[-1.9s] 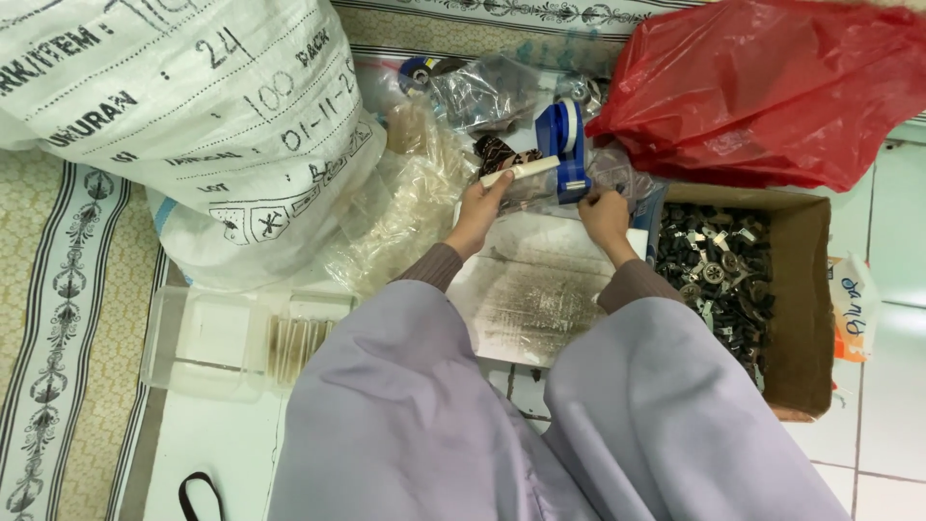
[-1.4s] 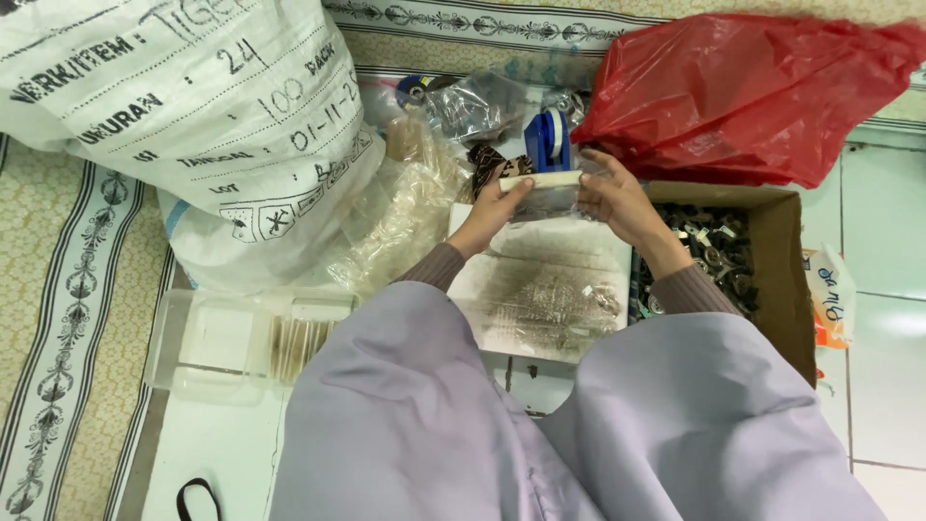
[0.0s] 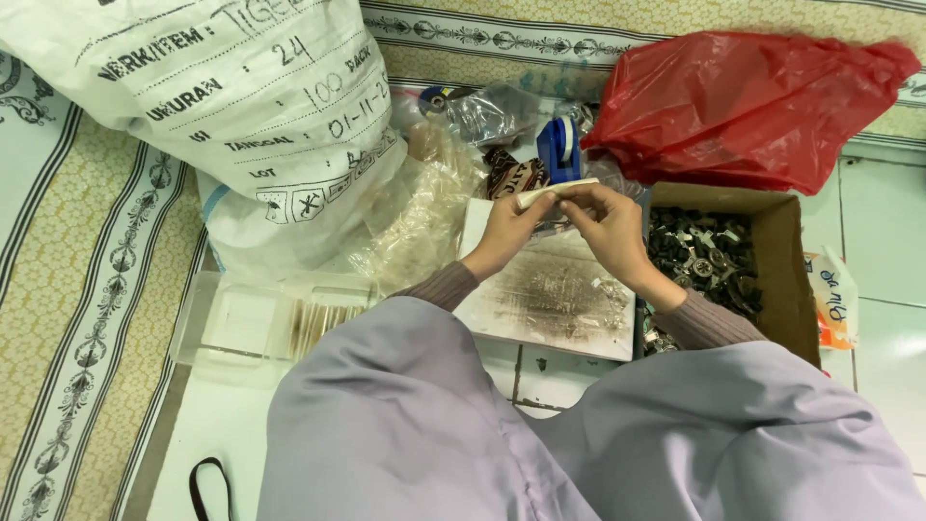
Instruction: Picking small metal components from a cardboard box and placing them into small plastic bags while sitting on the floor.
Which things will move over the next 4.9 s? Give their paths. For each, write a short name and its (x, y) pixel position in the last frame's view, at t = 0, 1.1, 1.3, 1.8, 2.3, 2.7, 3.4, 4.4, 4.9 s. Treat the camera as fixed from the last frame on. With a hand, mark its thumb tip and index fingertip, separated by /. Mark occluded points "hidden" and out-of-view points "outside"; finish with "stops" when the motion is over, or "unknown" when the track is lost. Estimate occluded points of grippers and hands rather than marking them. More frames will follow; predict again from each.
small cream packet in clear plastic: (556, 191) (549, 200) (531, 208) (402, 238) (285, 274) (300, 287) hidden hidden hidden
left hand: (556, 194)/(558, 204) (569, 215)/(561, 203) (542, 222)/(534, 207) (403, 252)/(393, 244) (284, 289)/(278, 290) (299, 302)/(295, 299) (316, 298)/(315, 298) (322, 304)/(311, 305) (307, 306)/(302, 305)
right hand: (565, 202)/(563, 192) (575, 181)/(565, 204) (540, 216)/(536, 211) (409, 237)/(403, 232) (355, 271)/(347, 254) (358, 289)/(349, 272) (366, 302)/(353, 278) stops

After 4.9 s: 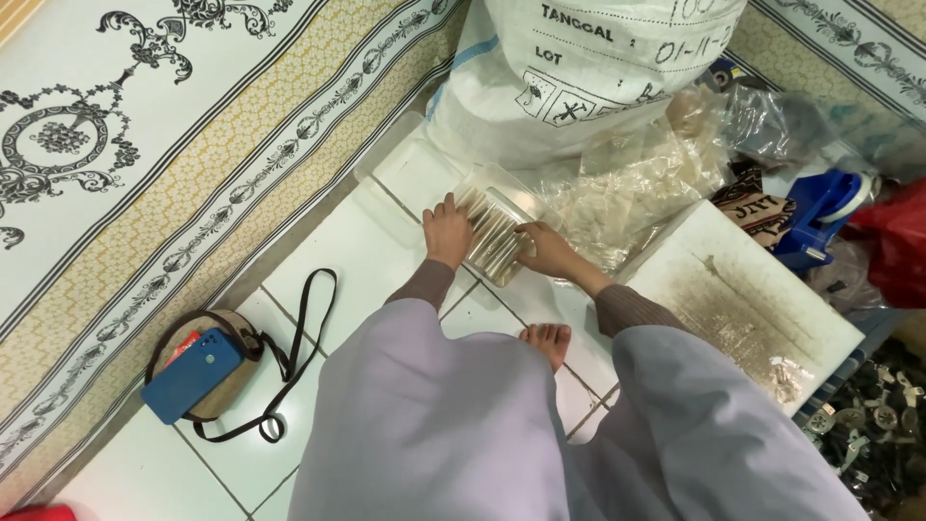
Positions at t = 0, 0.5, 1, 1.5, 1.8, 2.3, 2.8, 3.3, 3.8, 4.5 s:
left hand: (461, 219)/(458, 215) (475, 230)/(463, 212) (475, 234)/(462, 230) (487, 238)/(472, 226) (480, 233)/(469, 217) (505, 256)/(505, 224) (523, 243)/(516, 208) (710, 173)/(711, 147) (751, 237)/(746, 223) (776, 238)/(756, 238)
right hand: (518, 257)/(516, 228) (518, 258)/(516, 230) (518, 258)/(517, 231) (519, 258)/(519, 228) (523, 255)/(525, 232) (525, 259)/(515, 227) (549, 242)/(547, 207) (723, 208)/(747, 172) (738, 255)/(739, 242) (764, 266)/(779, 248)

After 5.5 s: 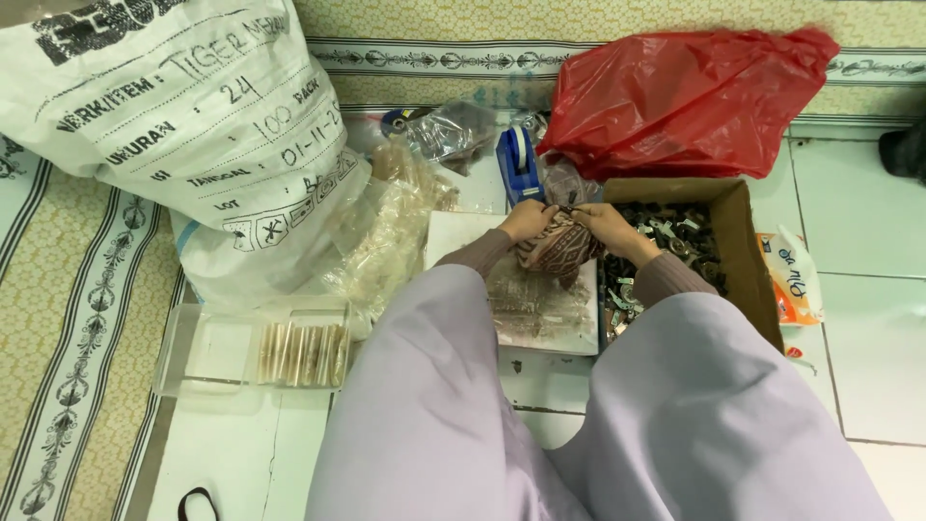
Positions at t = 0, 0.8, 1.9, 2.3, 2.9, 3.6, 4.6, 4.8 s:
brown patterned cloth: (557, 245) (543, 265) (540, 270) (544, 269) (530, 272) stops
left hand: (558, 206)/(548, 214) (526, 206)/(518, 236) (532, 243)/(526, 246) (535, 243)/(534, 243) (520, 244)/(508, 249) (528, 242)/(517, 247) (526, 239)/(517, 234) (523, 241)/(512, 240)
right hand: (577, 214)/(567, 217) (554, 243)/(548, 244) (558, 239)/(549, 237) (555, 241)/(550, 245) (558, 244)/(550, 243) (544, 229)/(544, 237) (547, 236)/(550, 239) (540, 244)/(549, 245)

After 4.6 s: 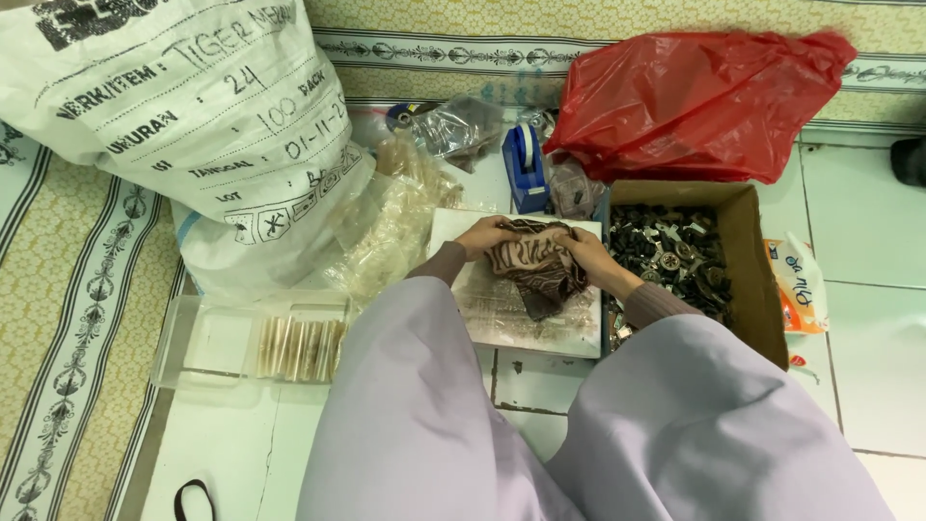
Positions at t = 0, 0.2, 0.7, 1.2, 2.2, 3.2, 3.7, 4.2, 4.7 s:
left hand: (529, 237)/(520, 231) (527, 238)/(515, 237) (521, 238)/(513, 234) (524, 228)/(516, 231) (534, 253)/(534, 252) (529, 244)/(530, 249) stops
right hand: (552, 234)/(554, 237) (544, 242)/(552, 243) (553, 241)/(555, 240) (562, 225)/(561, 236) (568, 222)/(558, 231) (556, 237)/(556, 252) (568, 231)/(558, 231) (560, 244)/(557, 253) (554, 246)/(560, 257)

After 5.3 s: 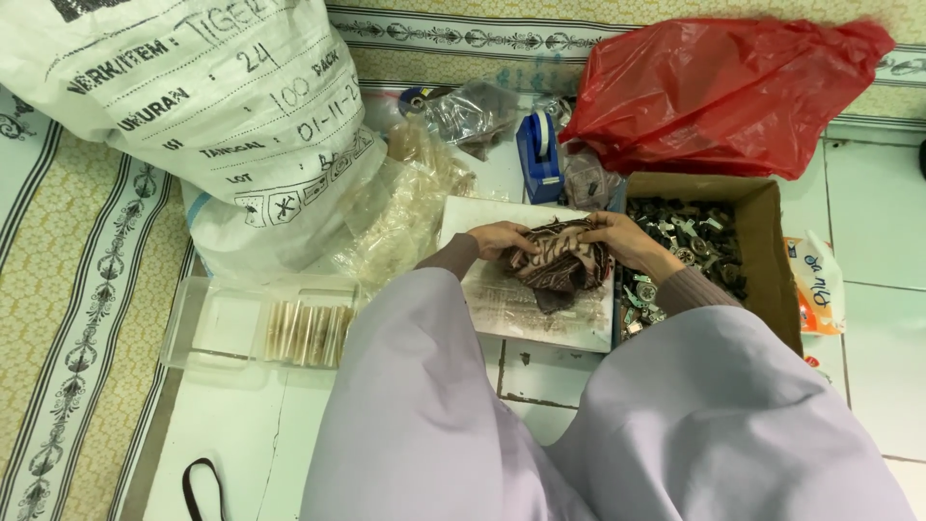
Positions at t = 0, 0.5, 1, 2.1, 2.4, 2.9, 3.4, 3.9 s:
brown patterned cloth: (560, 260) (554, 263) (559, 262) (514, 190) (493, 161) (495, 185) stops
left hand: (544, 252)/(543, 242) (549, 246)/(534, 253) (551, 241)/(530, 257) (510, 201)/(503, 188) (502, 190)/(485, 149) (552, 223)/(545, 176) (665, 306)/(683, 276) (631, 321)/(643, 309)
right hand: (573, 240)/(579, 228) (572, 243)/(575, 243) (581, 221)/(575, 229) (514, 205)/(524, 180) (507, 197)/(503, 157) (558, 213)/(548, 177) (699, 283)/(710, 250) (677, 356)/(701, 324)

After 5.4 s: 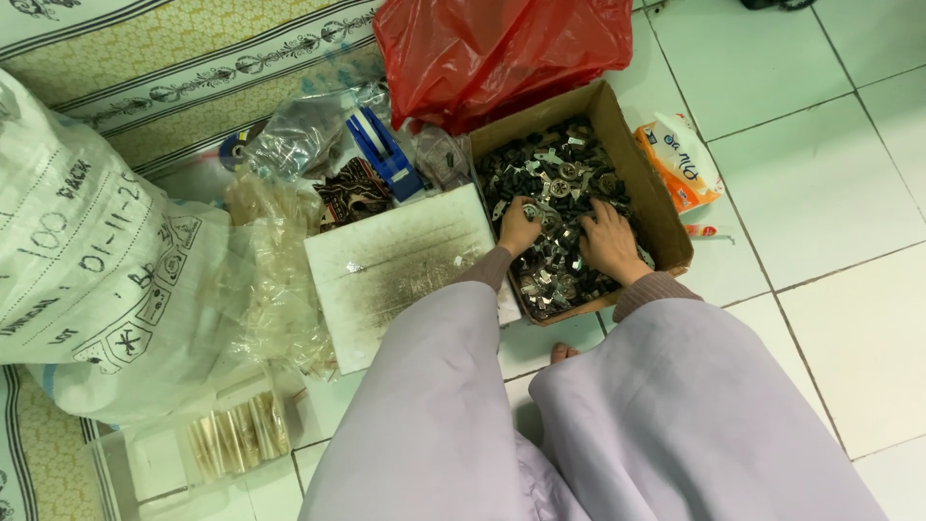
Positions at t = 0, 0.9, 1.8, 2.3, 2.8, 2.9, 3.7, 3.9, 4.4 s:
left hand: (537, 217)/(532, 202) (544, 228)/(538, 218) (553, 226)/(546, 217) (561, 277)/(550, 270) (558, 272)/(568, 251) (557, 269)/(562, 250) (550, 245)/(564, 215) (552, 229)/(557, 208) (554, 299)/(549, 300)
right hand: (585, 237)/(585, 220) (616, 237)/(629, 205) (617, 240)/(630, 242) (589, 293)/(604, 261) (583, 228)/(590, 211) (603, 222)/(608, 215) (593, 248)/(581, 226) (608, 225)/(595, 215) (568, 303)/(567, 300)

